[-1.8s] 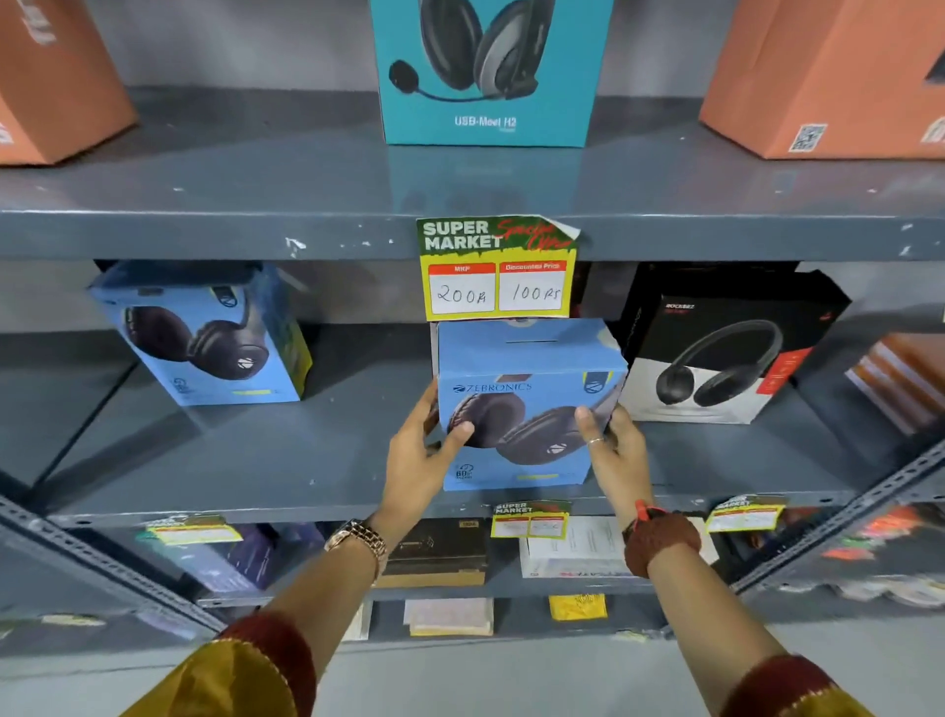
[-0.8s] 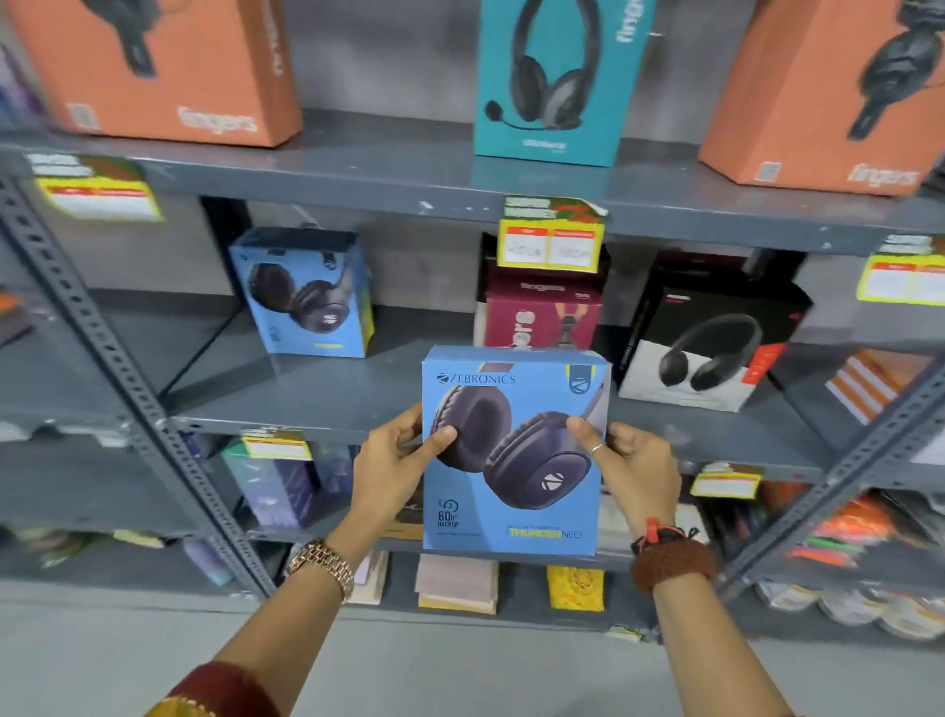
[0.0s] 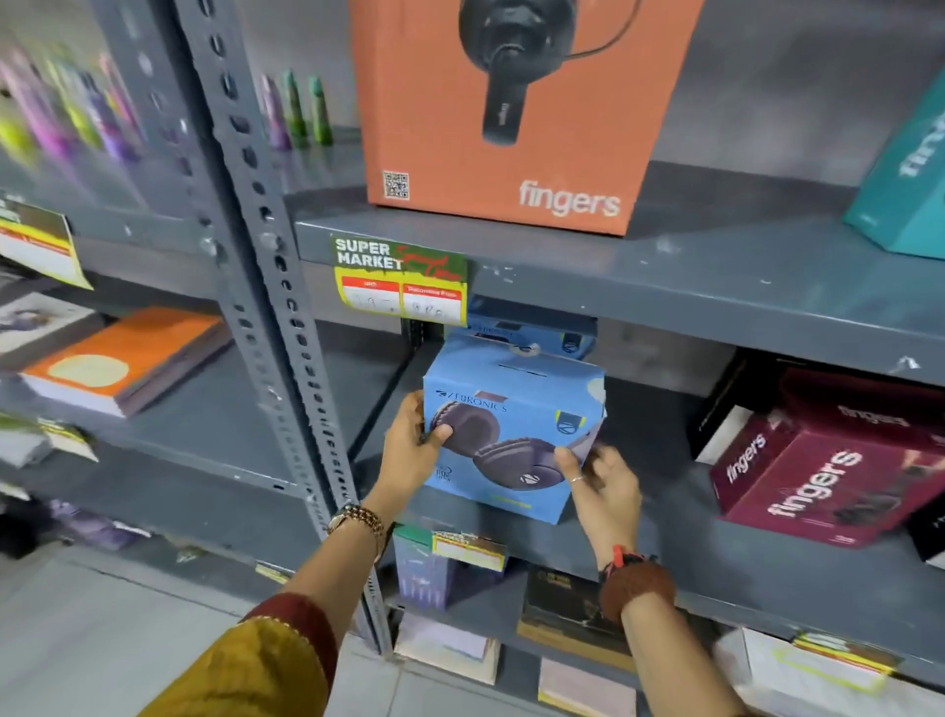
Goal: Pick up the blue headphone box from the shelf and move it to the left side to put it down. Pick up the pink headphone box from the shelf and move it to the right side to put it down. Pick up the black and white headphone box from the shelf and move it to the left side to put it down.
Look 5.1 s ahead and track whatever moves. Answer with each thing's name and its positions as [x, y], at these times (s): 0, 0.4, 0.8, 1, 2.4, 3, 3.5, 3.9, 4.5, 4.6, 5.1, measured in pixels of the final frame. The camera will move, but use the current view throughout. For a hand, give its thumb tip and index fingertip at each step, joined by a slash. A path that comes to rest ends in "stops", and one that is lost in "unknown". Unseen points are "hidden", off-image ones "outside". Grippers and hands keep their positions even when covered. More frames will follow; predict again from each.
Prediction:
blue Zebronics headphone box: [509, 429] [486, 427] stops
pink Fingers headphone box: [827, 466] [827, 466] [827, 466] [827, 466] [805, 576] [687, 470] [678, 472] stops
black and white headphone box: [932, 532] [932, 532] [932, 532] [932, 532] [932, 532] [932, 532] [932, 532] [932, 532] outside outside outside
left hand: [440, 431]/[434, 394] [442, 438]/[418, 410] [596, 519]/[591, 495] [707, 513]/[692, 484] [717, 597]/[711, 542] [608, 523]/[607, 478] [810, 599]/[810, 557] outside outside outside outside
right hand: [560, 452]/[571, 441] [611, 484]/[622, 460] [846, 595]/[849, 575] [943, 573]/[943, 551] [903, 617]/[892, 557] [761, 534]/[764, 475] outside outside outside outside outside

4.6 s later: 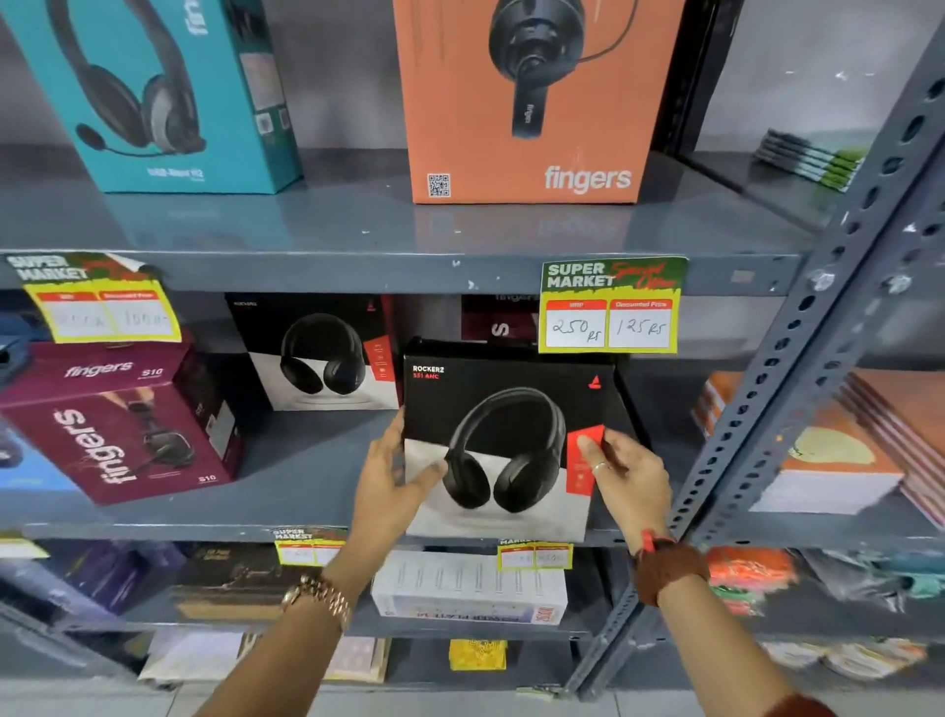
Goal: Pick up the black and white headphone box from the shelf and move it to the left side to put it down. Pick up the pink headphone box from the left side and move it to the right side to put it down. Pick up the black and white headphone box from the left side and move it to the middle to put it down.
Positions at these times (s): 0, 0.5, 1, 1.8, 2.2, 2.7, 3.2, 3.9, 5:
pink Fingers headphone box: [125, 418] [125, 418] [125, 418] [125, 418] [119, 414] [120, 513] [456, 480] [527, 424] [457, 418]
black and white headphone box: [505, 441] [445, 475] [315, 404] [301, 407] [301, 407] [301, 407] [301, 407] [301, 407] [289, 412]
left hand: [439, 467]/[408, 405] [352, 503]/[329, 441] [217, 446]/[216, 388] [14, 481]/[2, 447] outside/[5, 397] outside [342, 475]/[381, 441] [458, 390]/[466, 396] [151, 406]/[218, 405]
right hand: [580, 443]/[585, 435] [526, 462]/[536, 452] [384, 405]/[395, 401] [207, 480]/[231, 452] [128, 404]/[174, 378] [204, 505]/[214, 467] [539, 464]/[530, 445] [642, 543]/[647, 505] [353, 531]/[375, 514]

